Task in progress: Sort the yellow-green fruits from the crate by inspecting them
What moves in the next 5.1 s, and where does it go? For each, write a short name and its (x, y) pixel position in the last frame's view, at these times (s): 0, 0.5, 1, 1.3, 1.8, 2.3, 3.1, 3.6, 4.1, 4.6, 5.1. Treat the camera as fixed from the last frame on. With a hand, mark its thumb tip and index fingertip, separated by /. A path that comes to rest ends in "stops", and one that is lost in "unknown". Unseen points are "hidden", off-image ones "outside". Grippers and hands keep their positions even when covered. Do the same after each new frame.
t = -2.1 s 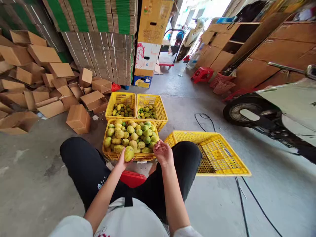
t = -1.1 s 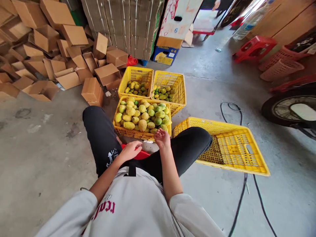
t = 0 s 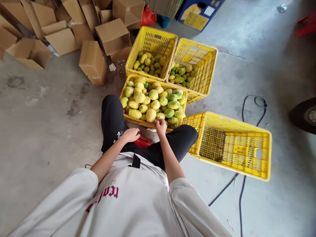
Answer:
ridged yellow fruit: (135, 114) (135, 114) (144, 115) (151, 119) (142, 121) (139, 130) (138, 126) (139, 127) (139, 126) (139, 128) (138, 129)
small yellow-green fruit: (160, 117) (160, 116) (164, 118) (162, 126) (160, 125) (159, 135) (157, 132) (153, 133) stops
left hand: (139, 135)/(140, 134) (135, 118)/(142, 113) (146, 120)/(144, 113) (148, 112)/(152, 118) (138, 112)/(145, 117) (138, 122)/(141, 125) (135, 120)/(137, 121) (136, 117)/(140, 122) (134, 119)/(138, 120) (139, 118)/(141, 123) (135, 120)/(142, 122)
right hand: (157, 121)/(157, 121) (156, 122)/(156, 115) (167, 115)/(164, 115) (164, 118)/(161, 119) (164, 116)/(160, 117) (161, 128)/(158, 128) (159, 127)/(156, 125) (155, 125)/(154, 126) (154, 125)/(155, 126) (156, 125)/(152, 126) (154, 125)/(150, 126)

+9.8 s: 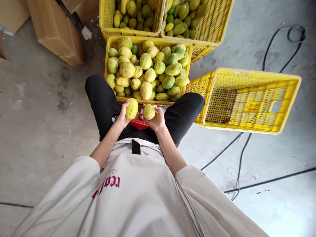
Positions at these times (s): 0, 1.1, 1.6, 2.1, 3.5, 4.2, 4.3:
left hand: (129, 102)/(133, 100) (130, 99)/(134, 101) (133, 99)/(133, 104) (136, 100)/(136, 104) (135, 101)/(136, 104) (139, 103)/(139, 104) (137, 101)/(140, 103)
right hand: (150, 103)/(146, 104) (155, 102)/(152, 104) (148, 104)/(150, 106) (148, 101)/(147, 104) stops

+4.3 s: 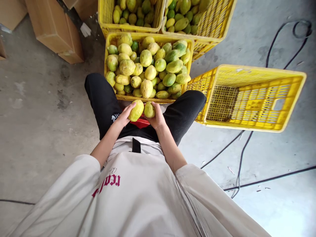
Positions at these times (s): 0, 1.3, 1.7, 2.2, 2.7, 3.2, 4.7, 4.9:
left hand: (137, 99)/(141, 101) (136, 99)/(135, 103) (132, 100)/(138, 103) (131, 99)/(136, 101) (129, 96)/(136, 100) (129, 98)/(133, 100) (132, 98)/(136, 102) (132, 99)/(134, 102)

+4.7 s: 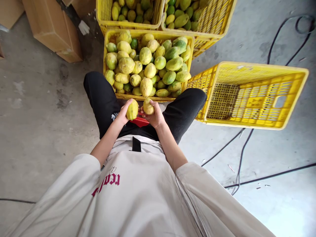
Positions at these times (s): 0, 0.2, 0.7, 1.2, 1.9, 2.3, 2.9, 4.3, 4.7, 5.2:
left hand: (132, 97)/(137, 101) (132, 97)/(134, 100) (130, 97)/(136, 99) (127, 98)/(133, 98) (129, 96)/(136, 99) (130, 96)/(135, 99) (131, 98)/(138, 100) (127, 99)/(135, 98) (127, 97)/(130, 97) (125, 98)/(134, 100)

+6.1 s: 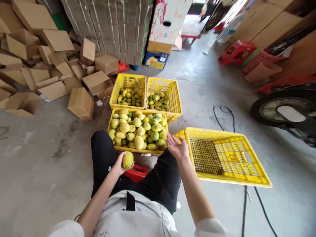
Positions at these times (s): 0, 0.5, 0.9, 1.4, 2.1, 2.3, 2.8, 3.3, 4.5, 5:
ridged yellow fruit: (128, 160) (139, 76) hidden hidden hidden hidden hidden hidden hidden hidden
smooth yellow-green fruit: (115, 123) (115, 123) (115, 123) (116, 123) (137, 148) (149, 160) (166, 177) (162, 160) (144, 165) (146, 162)
large bumpy yellow-green fruit: (124, 127) (124, 127) (124, 127) (124, 127) (124, 127) (124, 127) (124, 128) (129, 156) (129, 161) (128, 157)
left hand: (127, 153)/(130, 152) (107, 79)/(123, 76) (109, 107)/(116, 106) (118, 125)/(119, 116) (139, 154)/(139, 144) (149, 168)/(154, 152) (128, 134)/(127, 124) (123, 142)/(131, 145) (127, 148)/(133, 152) (125, 150)/(131, 147)
right hand: (175, 139)/(174, 134) (178, 162)/(183, 158) (177, 162)/(182, 159) (177, 162)/(180, 161) (154, 148)/(149, 146) (151, 148)/(148, 150) (163, 159)/(162, 166) (162, 149)/(158, 147) (145, 153)/(142, 156) (147, 153)/(143, 153)

